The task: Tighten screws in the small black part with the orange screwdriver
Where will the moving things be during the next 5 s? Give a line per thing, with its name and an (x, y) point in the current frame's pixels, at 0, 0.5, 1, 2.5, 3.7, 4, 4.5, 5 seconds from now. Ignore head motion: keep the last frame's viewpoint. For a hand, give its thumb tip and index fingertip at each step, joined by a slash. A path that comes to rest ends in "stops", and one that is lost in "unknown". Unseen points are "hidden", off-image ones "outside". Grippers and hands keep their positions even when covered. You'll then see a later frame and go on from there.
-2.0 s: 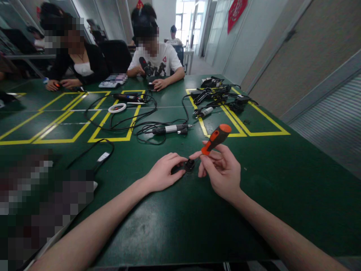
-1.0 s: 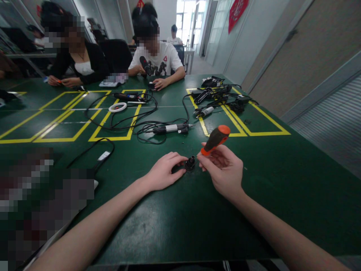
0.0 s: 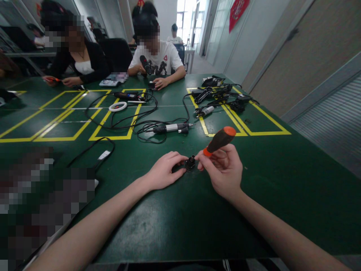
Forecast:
right hand: (199, 157)/(208, 150) (199, 156)/(205, 143) (199, 158)/(206, 145) (202, 155)/(204, 144) (200, 155)/(204, 143) (197, 158)/(205, 145) (200, 154)/(197, 144) (200, 158)/(201, 145)

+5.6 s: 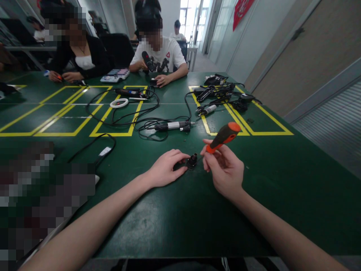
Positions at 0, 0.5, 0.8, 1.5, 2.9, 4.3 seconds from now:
right hand: (204, 153)/(200, 144) (203, 156)/(205, 146) (202, 154)/(206, 145) (200, 154)/(210, 154) (198, 156)/(208, 146) (200, 153)/(204, 144)

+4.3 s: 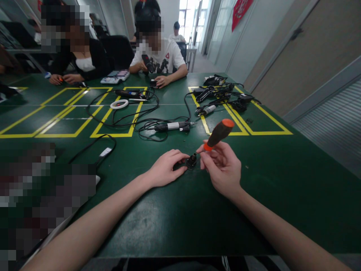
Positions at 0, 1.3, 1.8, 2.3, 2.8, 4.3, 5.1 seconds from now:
orange and black screwdriver: (217, 135) (220, 141) (219, 138) (221, 140) (225, 142) (216, 136) (224, 144)
right hand: (200, 153)/(204, 144) (201, 155)/(206, 148) (202, 153)/(211, 146) (201, 154)/(210, 145) (203, 155)/(203, 143) (200, 155)/(209, 139) (203, 158)/(207, 150)

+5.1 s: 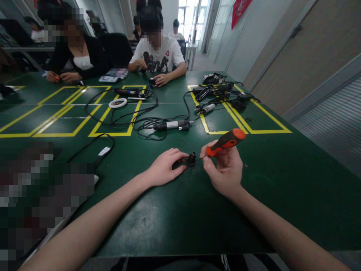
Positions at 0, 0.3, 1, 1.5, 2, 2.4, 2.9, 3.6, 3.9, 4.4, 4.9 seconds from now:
orange and black screwdriver: (223, 143) (227, 139) (211, 134) (217, 137) (215, 133) (217, 135) (215, 140) (214, 136) (216, 140) (217, 135) (217, 134)
right hand: (202, 157)/(206, 148) (201, 153)/(199, 142) (198, 154)/(203, 142) (197, 154)/(206, 147) (199, 153)/(200, 139) (199, 155)/(202, 142) (197, 156)/(200, 155) (199, 154)/(202, 145) (196, 155)/(204, 146) (200, 153)/(205, 145) (200, 152)/(200, 140)

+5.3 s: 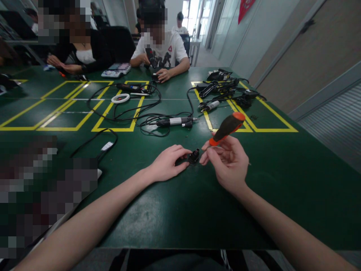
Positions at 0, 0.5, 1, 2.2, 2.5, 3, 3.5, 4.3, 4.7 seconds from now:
orange and black screwdriver: (225, 130) (225, 130) (228, 135) (223, 131) (222, 133) (222, 131) (217, 131) (222, 133) (228, 132)
right hand: (205, 149)/(211, 137) (205, 148)/(211, 137) (206, 149)/(216, 138) (205, 149)/(215, 136) (205, 147)/(211, 143) (204, 146)/(212, 140) (202, 148)/(201, 149) (202, 150)/(206, 141) (206, 144)/(214, 139)

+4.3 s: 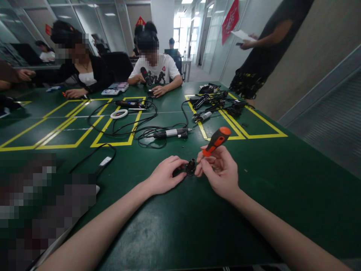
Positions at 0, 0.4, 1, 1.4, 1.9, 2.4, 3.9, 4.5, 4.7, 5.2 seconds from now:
orange and black screwdriver: (214, 142) (219, 141) (213, 141) (211, 141) (212, 142) (206, 143) (208, 143) (209, 142) (201, 145) (208, 139)
left hand: (185, 173)/(189, 168) (185, 173)/(189, 167) (185, 174)/(191, 154) (185, 175)/(193, 159) (186, 175)/(193, 159) (186, 174)/(191, 160) (186, 174)/(188, 166) stops
right hand: (197, 160)/(200, 151) (200, 154)/(207, 149) (198, 157)/(208, 137) (200, 157)/(207, 140) (199, 157)/(205, 143) (197, 158)/(204, 145) (196, 160)/(200, 142) (196, 160)/(197, 146) (193, 161)/(195, 151) (197, 158)/(197, 147)

